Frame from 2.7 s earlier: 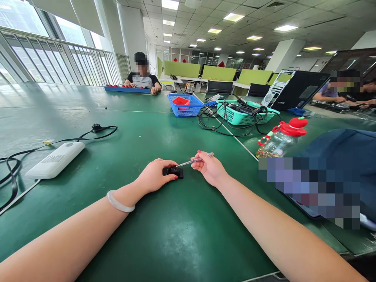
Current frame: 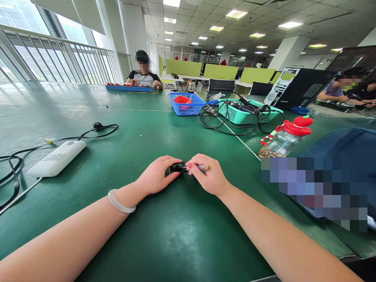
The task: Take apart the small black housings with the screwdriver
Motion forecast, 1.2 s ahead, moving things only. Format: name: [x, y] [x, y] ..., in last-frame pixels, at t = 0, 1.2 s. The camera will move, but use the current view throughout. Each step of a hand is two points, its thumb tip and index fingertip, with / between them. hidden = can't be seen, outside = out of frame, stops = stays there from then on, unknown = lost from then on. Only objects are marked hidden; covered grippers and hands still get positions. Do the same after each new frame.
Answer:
screwdriver with gold cap: [197, 167] [212, 159]
left hand: [179, 172]/[182, 163] [184, 180]/[185, 171]
right hand: [190, 164]/[190, 174] [213, 143]/[213, 158]

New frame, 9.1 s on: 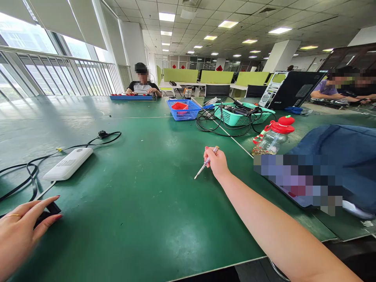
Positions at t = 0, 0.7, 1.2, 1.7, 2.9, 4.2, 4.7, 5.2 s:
screwdriver with gold cap: [206, 162] [206, 162] [206, 162] [202, 163] [191, 177] [186, 188] [189, 185] [190, 184]
small black housing: hidden hidden hidden [123, 192] [173, 171] stops
right hand: [204, 147]/[206, 158] [204, 147]/[206, 159] [204, 147]/[205, 158] [200, 148]/[203, 161] [183, 174]/[184, 181] [177, 183]/[184, 189] [178, 179]/[184, 185] [180, 176]/[185, 184]

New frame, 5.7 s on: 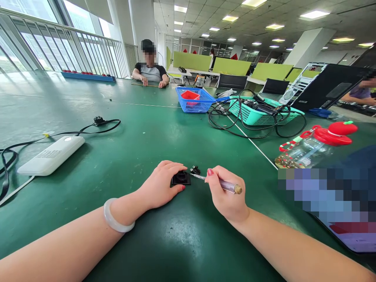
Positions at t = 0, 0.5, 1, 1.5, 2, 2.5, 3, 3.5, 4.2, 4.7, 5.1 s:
screwdriver with gold cap: [217, 183] [213, 172] [208, 192] [204, 202] [202, 206] [201, 185] [195, 197] [201, 191] [208, 165] [206, 178] [212, 164]
small black housing: [181, 179] [181, 178] [181, 179] [180, 178] [181, 178] [180, 177] [180, 178] [179, 178] [178, 174] [178, 175] [176, 172]
left hand: [184, 187]/[188, 170] [183, 184]/[188, 170] [183, 182]/[188, 170] [182, 183]/[187, 170] [180, 185]/[187, 170] [182, 182]/[186, 169] [179, 184]/[187, 171] [182, 182]/[187, 169] [167, 167]/[176, 161] [185, 181]/[185, 164] [178, 175]/[182, 163]
right hand: [208, 170]/[210, 187] [206, 159]/[207, 176] [197, 183]/[205, 198] [192, 192]/[201, 205] [191, 197]/[197, 208] [191, 186]/[189, 189] [186, 197]/[181, 197] [193, 189]/[191, 194] [203, 167]/[198, 164] [199, 170]/[195, 184] [209, 158]/[202, 165]

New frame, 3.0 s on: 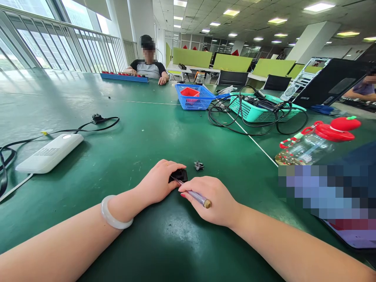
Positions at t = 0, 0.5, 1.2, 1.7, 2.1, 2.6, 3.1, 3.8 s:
screwdriver with gold cap: [193, 194] [200, 188] [206, 162] [204, 175] [210, 160] [217, 172] [217, 174] [202, 184]
small black housing: [179, 175] [177, 175] [176, 172] [177, 172] [175, 169] [177, 175] [180, 184] hidden
small black and metal insert: [199, 165] [199, 165] [199, 165] [199, 165] [199, 166] [189, 178] [193, 189] hidden
left hand: [177, 181]/[186, 168] [181, 179]/[186, 167] [166, 164]/[175, 158] [183, 178]/[184, 161] [176, 172]/[181, 160] [185, 181]/[186, 165] [188, 192]/[191, 184] [193, 198]/[198, 191]
right hand: [184, 194]/[179, 194] [191, 185]/[189, 190] [201, 164]/[197, 160] [197, 167]/[194, 180] [207, 155]/[201, 162] [213, 158]/[213, 180] [215, 160]/[211, 184] [195, 177]/[199, 186]

